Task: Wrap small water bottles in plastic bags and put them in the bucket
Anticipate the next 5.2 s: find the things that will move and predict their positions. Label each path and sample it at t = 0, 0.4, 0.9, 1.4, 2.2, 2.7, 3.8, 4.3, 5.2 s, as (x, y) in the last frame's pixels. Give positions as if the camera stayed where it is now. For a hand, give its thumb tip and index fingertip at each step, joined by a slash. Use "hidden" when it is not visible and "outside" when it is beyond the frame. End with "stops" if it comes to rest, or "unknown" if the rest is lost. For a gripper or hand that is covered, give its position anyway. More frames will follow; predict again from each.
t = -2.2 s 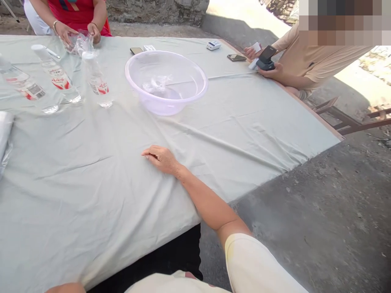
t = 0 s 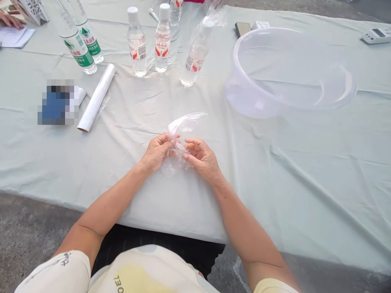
small water bottle with red label: (162, 41) (162, 41) (162, 41) (162, 41) (162, 41) (162, 41) (162, 41) (160, 72) (155, 145)
clear plastic wrap sheet: (179, 144) (179, 148) (184, 152) (183, 155) (184, 147) (183, 156) (172, 152) stops
left hand: (180, 140)/(180, 137) (173, 139)/(177, 134) (170, 139)/(173, 143) (170, 142)/(174, 143) (170, 146)/(181, 149) (167, 160)/(164, 134) (170, 166)/(162, 132) (170, 166)/(162, 131) (158, 162)/(157, 126)
right hand: (183, 155)/(184, 143) (197, 146)/(187, 141) (196, 146)/(198, 147) (192, 149)/(192, 157) (205, 138)/(205, 144) (222, 138)/(222, 140) (169, 69)/(173, 58) unknown

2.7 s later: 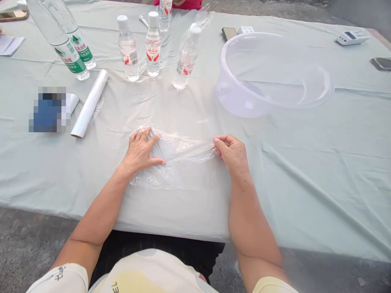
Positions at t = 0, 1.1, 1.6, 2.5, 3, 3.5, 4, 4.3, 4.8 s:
small water bottle with red label: (153, 46) (153, 46) (152, 76) (151, 148) (153, 152) (150, 156) (156, 155) (163, 151) (180, 152)
clear plastic wrap sheet: (178, 158) (168, 155) (168, 155) (168, 155) (168, 155) (168, 155) (166, 155) (178, 155) (186, 150)
left hand: (164, 162)/(160, 137) (167, 169)/(157, 135) (166, 168)/(158, 134) (154, 165)/(152, 129) (146, 170)/(152, 131) (133, 153)/(129, 161) (136, 180)/(138, 184) (153, 182)/(157, 185) (206, 192)/(198, 182)
right hand: (216, 139)/(216, 141) (161, 74)/(165, 63) unknown

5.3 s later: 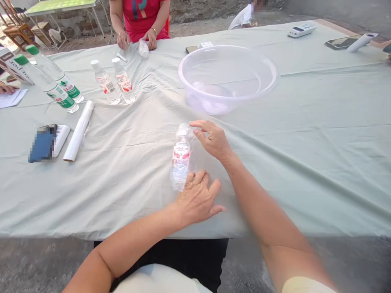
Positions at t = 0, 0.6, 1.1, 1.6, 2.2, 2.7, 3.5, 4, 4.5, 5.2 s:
small water bottle with red label: (181, 159) (193, 163) (197, 179) (139, 177) (143, 145) (159, 93) (160, 87) stops
clear plastic wrap sheet: (181, 156) (193, 163) (197, 179) (137, 178) (141, 146) (158, 93) (159, 87) stops
clear plastic wrap sheet: (209, 94) (209, 94) (209, 94) (209, 94) (209, 94) (209, 94) (209, 94) (209, 89) (208, 67) (168, 157)
left hand: (222, 208)/(212, 184) (190, 199)/(192, 208) (173, 169)/(188, 178) (81, 203)/(91, 200) (117, 144)/(132, 140) (193, 194)/(189, 171) (192, 192)/(189, 173) (191, 191)/(190, 173) (187, 184)/(188, 172) (149, 145)/(149, 153)
right hand: (200, 130)/(192, 126) (192, 136)/(189, 127) (198, 170)/(198, 151) (165, 150)/(160, 143) (137, 123)/(132, 116) (145, 72)/(148, 63) (178, 149)/(177, 153) (204, 80)/(201, 85) (200, 60)/(196, 65) (165, 151)/(166, 147)

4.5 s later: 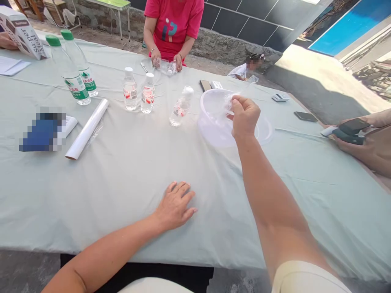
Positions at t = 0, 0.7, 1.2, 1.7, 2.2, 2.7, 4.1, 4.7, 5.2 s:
clear plastic wrap sheet: (227, 106) (174, 174) (171, 173) (177, 173) (164, 181) (165, 184) (167, 188) (163, 184) (162, 186)
left hand: (195, 207)/(196, 195) (170, 163)/(165, 169) (169, 168)/(164, 160) (160, 161)/(165, 157) (155, 194)/(158, 167) (148, 205)/(156, 169) (137, 212)/(155, 186) (136, 219)/(157, 188) (136, 220)/(157, 184)
right hand: (231, 102)/(223, 103) (181, 171)/(180, 166) (188, 169)/(186, 164) (196, 172)/(192, 165) (206, 167)/(202, 160) (179, 204)/(177, 172) (149, 164)/(152, 157) (145, 147)/(145, 142) (138, 102)/(145, 98)

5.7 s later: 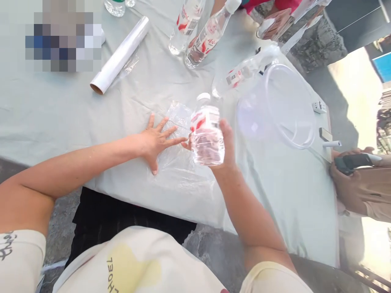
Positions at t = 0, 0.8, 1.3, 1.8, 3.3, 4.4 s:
small water bottle with red label: (206, 132) (183, 149) (178, 149) (181, 149) (201, 160) (227, 173)
clear plastic wrap sheet: (182, 159) (182, 159) (182, 159) (196, 155) (206, 154) (222, 168)
left hand: (158, 174)/(185, 139) (156, 172)/(175, 135) (156, 156)/(151, 133) (163, 163)/(161, 168) (211, 211)/(226, 195) (218, 189)/(223, 174)
right hand: (216, 115)/(189, 117) (187, 144)/(178, 144) (181, 141)/(179, 145) (186, 144)/(187, 140) (240, 125)/(232, 117) (247, 162)/(240, 154)

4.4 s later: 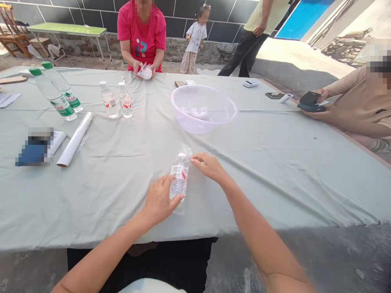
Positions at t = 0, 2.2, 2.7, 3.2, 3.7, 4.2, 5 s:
small water bottle with red label: (180, 177) (159, 109) stops
clear plastic wrap sheet: (181, 174) (158, 109) stops
clear plastic wrap sheet: (195, 113) (195, 113) (195, 113) (177, 135) (148, 169) (147, 170) (153, 182)
left hand: (178, 194)/(175, 178) (137, 168)/(132, 154) (138, 168)/(135, 155) (137, 168)/(137, 158) (133, 162)/(144, 163) (122, 159)/(123, 159) (137, 198)/(141, 168)
right hand: (191, 159)/(187, 157) (153, 94)/(157, 91) (190, 100)/(194, 102) unknown

